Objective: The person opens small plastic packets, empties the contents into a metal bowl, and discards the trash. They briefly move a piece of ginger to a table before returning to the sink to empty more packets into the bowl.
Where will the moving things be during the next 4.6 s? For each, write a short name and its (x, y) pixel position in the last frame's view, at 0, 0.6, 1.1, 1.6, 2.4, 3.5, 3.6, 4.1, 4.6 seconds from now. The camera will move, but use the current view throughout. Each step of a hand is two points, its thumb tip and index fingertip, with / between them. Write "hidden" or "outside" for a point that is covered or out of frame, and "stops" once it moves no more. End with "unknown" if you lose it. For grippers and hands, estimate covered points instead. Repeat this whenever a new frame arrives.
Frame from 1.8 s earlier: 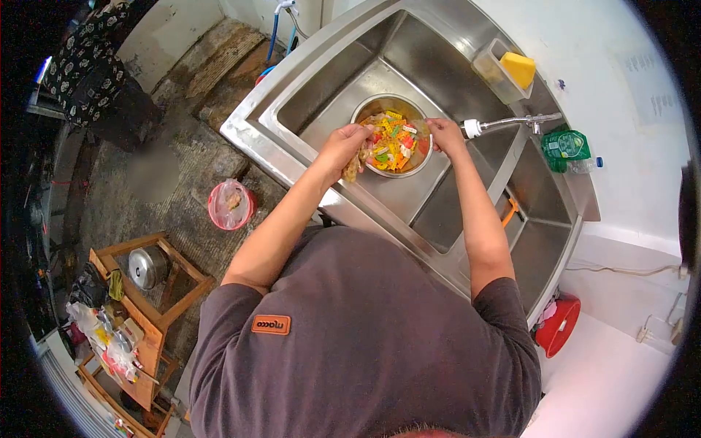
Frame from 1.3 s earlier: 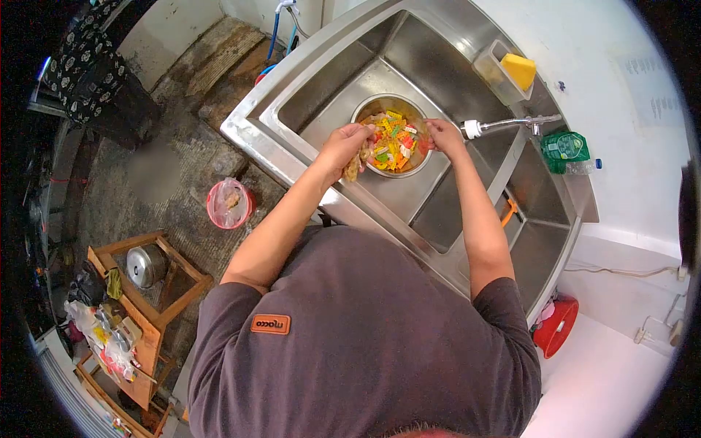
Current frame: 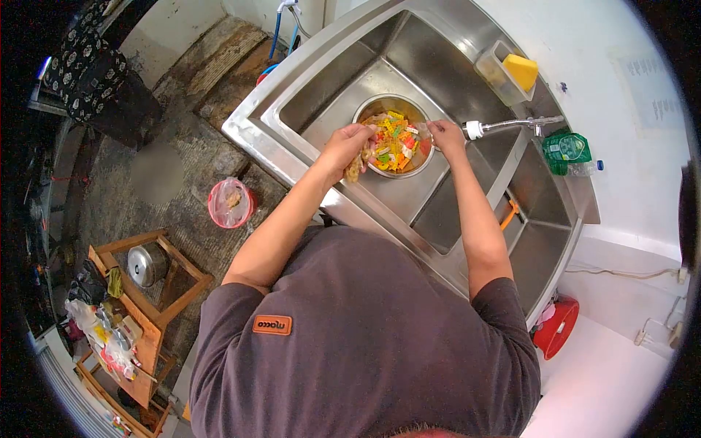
small clear plastic packet of tan food pieces: (357, 164) (358, 163) (351, 166) (288, 166) (214, 226) (273, 148) (312, 147) (412, 143) (437, 125)
empty clear plastic wrapper: (424, 129) (426, 131) (423, 130) (289, 120) (198, 216) hidden hidden hidden hidden
left hand: (374, 127)/(374, 139) (374, 126)/(374, 138) (364, 124)/(368, 133) (277, 120)/(290, 125) (204, 218)/(208, 222) (258, 98)/(277, 110) (297, 97)/(314, 111) (421, 112)/(427, 126) (452, 112)/(446, 114)
right hand: (429, 124)/(431, 126) (434, 125)/(437, 127) (434, 121)/(439, 118) (311, 115)/(314, 112) (268, 119)/(269, 121) (275, 136)/(276, 119) (323, 126)/(325, 116) (434, 132)/(434, 129) (467, 125)/(462, 120)

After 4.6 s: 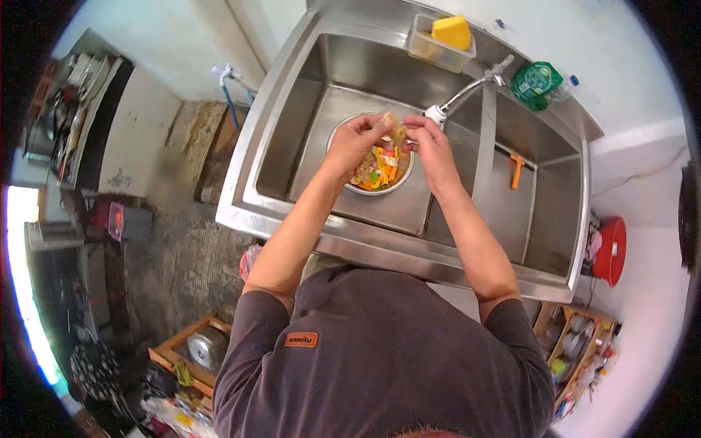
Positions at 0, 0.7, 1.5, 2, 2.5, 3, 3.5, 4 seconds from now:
small clear plastic packet of tan food pieces: (383, 140) (404, 144) (400, 152) (401, 154) (398, 150) (405, 153) (398, 147) (394, 149)
left hand: (388, 123)/(388, 125) (417, 135)/(413, 131) (420, 143)/(413, 147) (417, 139)/(413, 146) (410, 137)/(407, 143) (416, 142)/(411, 146) (414, 133)/(410, 138) (409, 132)/(409, 138)
right hand: (410, 125)/(405, 121) (422, 137)/(423, 136) (419, 146)/(420, 145) (414, 143)/(421, 145) (410, 144)/(414, 144) (419, 144)/(422, 144) (413, 136)/(415, 135) (413, 136)/(417, 136)

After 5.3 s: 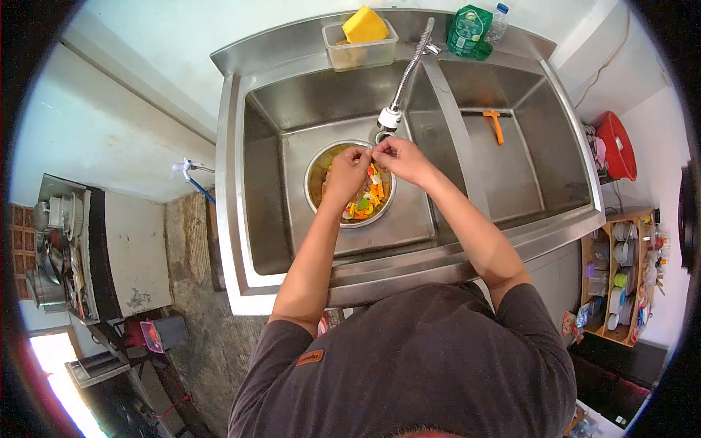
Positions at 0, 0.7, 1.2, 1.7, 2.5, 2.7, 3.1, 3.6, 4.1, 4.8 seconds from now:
small clear plastic packet of tan food pieces: (365, 173) (365, 171) (361, 176) (362, 175) (364, 178) (364, 177) (361, 171) (353, 172) (350, 175) (346, 173)
left hand: (372, 151)/(373, 157) (372, 150)/(372, 155) (372, 149)/(371, 155) (368, 152)/(371, 155) (371, 153)/(371, 155) (369, 153)/(368, 157) (365, 148)/(366, 152) (361, 147)/(363, 151) (357, 149)/(359, 154) (353, 145)/(357, 149)
right hand: (375, 156)/(377, 155) (375, 155)/(376, 149) (374, 158)/(371, 152) (375, 157)/(371, 153) (375, 160)/(379, 157) (375, 161)/(376, 157) (377, 152)/(378, 150) (366, 147)/(367, 147) (362, 156)/(367, 153) (359, 146)/(362, 145)

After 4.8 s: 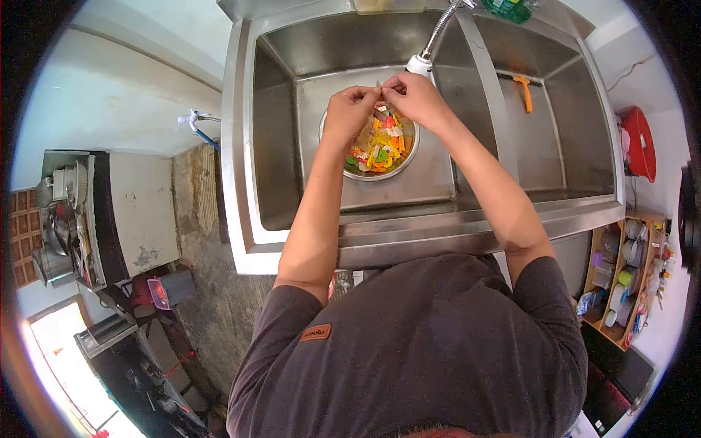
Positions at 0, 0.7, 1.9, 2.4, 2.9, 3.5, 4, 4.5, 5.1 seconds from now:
small clear plastic packet of tan food pieces: (369, 120) (377, 116) (382, 106) (389, 103) (392, 108) hidden hidden hidden hidden
left hand: (380, 90)/(383, 95) (382, 90)/(385, 94) (381, 84)/(381, 87) (384, 87)/(383, 85) (385, 93)/(376, 96) (385, 94)/(384, 98) (397, 99)/(392, 102) (392, 98)/(384, 99) (388, 92)/(376, 98)
right hand: (385, 92)/(388, 92) (387, 94)/(389, 98) (392, 88)/(393, 87) (398, 90)/(402, 91) (397, 95)/(403, 95) (390, 95)/(388, 94) (376, 108)/(384, 126) (377, 105)/(384, 127) (361, 104)/(370, 111)

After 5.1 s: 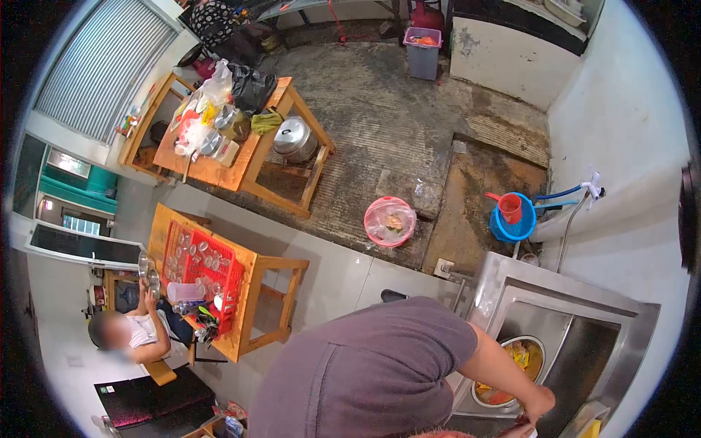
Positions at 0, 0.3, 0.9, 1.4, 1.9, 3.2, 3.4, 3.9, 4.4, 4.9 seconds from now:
left hand: (531, 422)/(533, 410) (536, 414)/(539, 403) (532, 418)/(541, 403) (537, 417)/(536, 405) (548, 408)/(542, 400) (573, 386)/(565, 385) (570, 387)/(565, 385) (569, 388)/(562, 384) (561, 393)/(554, 391) (534, 401)/(538, 395)
right hand: (539, 415)/(531, 414) (541, 412)/(539, 412) (533, 415)/(532, 412) (540, 416)/(538, 411) (539, 414)/(544, 405) (520, 398)/(519, 399) (516, 393)/(515, 396) (520, 396)/(524, 394) (522, 399)/(526, 401) (535, 411)/(534, 411)

